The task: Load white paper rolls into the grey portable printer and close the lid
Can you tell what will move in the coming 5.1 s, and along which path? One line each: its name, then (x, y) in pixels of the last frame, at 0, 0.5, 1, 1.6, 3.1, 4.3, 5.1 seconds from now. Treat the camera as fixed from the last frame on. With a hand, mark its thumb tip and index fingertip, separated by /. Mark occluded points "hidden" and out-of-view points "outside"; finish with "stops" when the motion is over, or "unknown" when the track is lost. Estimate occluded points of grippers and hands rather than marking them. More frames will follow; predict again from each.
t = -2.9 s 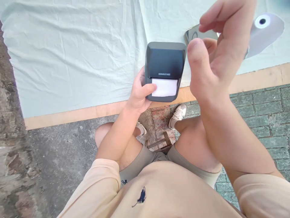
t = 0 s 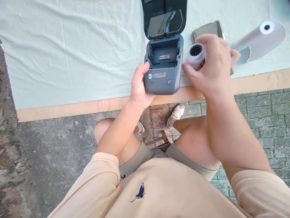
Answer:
grey portable printer: (164, 65) (164, 65) (168, 68) (171, 73) (175, 72) (169, 70) (173, 72)
thin white paper roll with wide black core: (196, 56) (206, 57) stops
thick white paper roll with narrow core: (257, 38) (260, 33) (229, 47) (182, 67) (176, 77) (167, 88) (174, 73)
left hand: (143, 60)/(159, 61) (144, 59)/(160, 62) (152, 62)/(161, 61) (166, 71)/(164, 63) (171, 79)/(166, 65) (145, 60)/(161, 63) (166, 65)/(168, 61)
right hand: (190, 64)/(197, 45) (239, 55)/(270, 27) unknown

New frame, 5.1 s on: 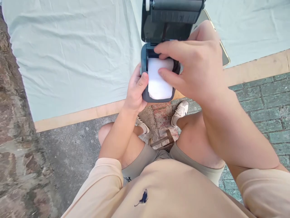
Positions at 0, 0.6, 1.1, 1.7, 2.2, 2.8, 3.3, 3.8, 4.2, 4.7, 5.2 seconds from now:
grey portable printer: (159, 71) (159, 73) (156, 70) (155, 67) (156, 71) (157, 72) (157, 72) (159, 71) (158, 71) (154, 70) (159, 72)
thin white paper roll with wide black core: (188, 47) (188, 47) (188, 47) (188, 47) (188, 46) (165, 54) (158, 64) (160, 75) (158, 87) (154, 86) (160, 73)
thick white paper roll with narrow core: (160, 73) (181, 26) (210, 23) (252, 19) stops
left hand: (146, 67)/(154, 61) (136, 61)/(156, 63) (129, 60)/(153, 60) (133, 59)/(154, 59) (130, 59)/(154, 60) (141, 60)/(154, 61) (135, 59)/(153, 66) (151, 76)/(151, 66) (143, 70)/(151, 67) (133, 66)/(145, 67) (147, 70)/(150, 63)
right hand: (168, 67)/(156, 53) (190, 47)/(183, 23) unknown

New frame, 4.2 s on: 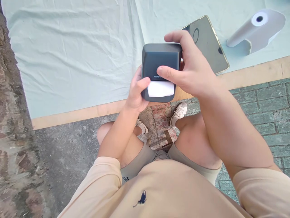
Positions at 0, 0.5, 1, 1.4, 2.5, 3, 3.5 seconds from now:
grey portable printer: (161, 72) (156, 71) (162, 73) (160, 75) (152, 68) (153, 67) (157, 68)
thin white paper roll with wide black core: (161, 88) (156, 87) (163, 74) (169, 63) (186, 53) stops
thick white paper roll with narrow core: (251, 28) (251, 28) (251, 28) (251, 28) (251, 28) (269, 17) hidden
left hand: (147, 71)/(154, 68) (136, 66)/(148, 68) (150, 71)/(153, 64) (148, 69)/(152, 63) (129, 65)/(146, 66) (129, 65)/(146, 66) (140, 65)/(148, 63)
right hand: (159, 70)/(164, 42) (161, 81)/(163, 43) (170, 63)/(166, 63) (177, 67)/(173, 48) (186, 53)/(186, 38) (213, 20)/(214, 2) unknown

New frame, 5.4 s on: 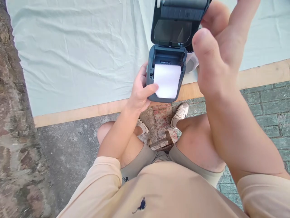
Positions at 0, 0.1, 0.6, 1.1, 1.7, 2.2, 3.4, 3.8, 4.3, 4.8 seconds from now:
grey portable printer: (166, 73) (166, 71) (163, 71) (163, 71) (157, 68) (163, 72) (160, 67) (160, 66) (161, 68) (161, 70)
thin white paper roll with wide black core: (192, 61) (192, 61) (192, 61) (192, 61) (192, 61) (192, 61) (192, 61) (192, 61) (207, 26) (173, 52)
thick white paper roll with narrow core: (167, 79) (165, 84) (162, 83) (162, 84) (156, 82) (164, 73) (275, 19) (261, 26) stops
left hand: (159, 82)/(156, 64) (158, 82)/(156, 65) (152, 73)/(158, 64) (149, 67)/(157, 62) (137, 65)/(151, 65) (148, 64)/(157, 65) (140, 58)/(158, 61) (143, 56)/(159, 58) (144, 58)/(158, 59) (148, 58)/(158, 60)
right hand: (206, 27)/outside (204, 33)/(197, 6) (169, 73)/(164, 53) (170, 75)/(166, 57) (165, 78)/(164, 51) (177, 53)/(173, 56) (247, 28)/(267, 13) (247, 28)/outside (199, 50)/(219, 11) (170, 64)/(165, 36)

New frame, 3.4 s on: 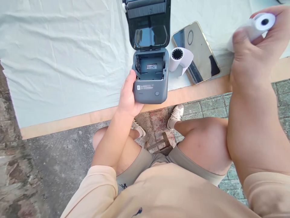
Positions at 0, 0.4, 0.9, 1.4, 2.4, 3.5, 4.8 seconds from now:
grey portable printer: (151, 74) (150, 74) (152, 75) (151, 78) (155, 79) (155, 79) (157, 81)
thin white paper roll with wide black core: (178, 59) (178, 59) (189, 43) (159, 66) (154, 93) (153, 95) (161, 83)
thick white paper roll with narrow core: (255, 28) (241, 36) stops
left hand: (130, 67)/(148, 68) (132, 65)/(149, 66) (134, 67)/(148, 67) (137, 68)/(148, 68) (152, 88)/(147, 71) (137, 79)/(146, 70) (149, 78)/(151, 69)
right hand: (230, 36)/(247, 23) (229, 39)/(250, 13) (187, 58)/(201, 23) (159, 73)/(151, 48) (175, 59)/(176, 46) (151, 76)/(159, 48) (162, 81)/(157, 71)

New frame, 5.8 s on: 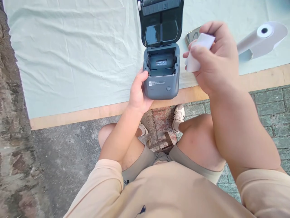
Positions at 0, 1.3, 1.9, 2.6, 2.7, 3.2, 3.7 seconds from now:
grey portable printer: (162, 71) (166, 71) (167, 75) (166, 74) (167, 72) (171, 75) (166, 76)
thin white paper roll with wide black core: (198, 51) (191, 67) (191, 67) (191, 67) (191, 67) hidden hidden
thick white paper roll with narrow core: (257, 38) (257, 22) (167, 68) (166, 75) (167, 75) (170, 91) (161, 95)
left hand: (144, 68)/(155, 66) (153, 68)/(158, 63) (155, 70)/(160, 64) (161, 78)/(158, 65) (162, 79)/(158, 65) (168, 90)/(162, 68) (147, 67)/(160, 67)
right hand: (196, 52)/(202, 31) (241, 25)/(244, 2) (173, 64)/(169, 67) (178, 79)/(175, 63) (196, 59)/(196, 27) (194, 56)/(198, 21) (169, 82)/(165, 52)

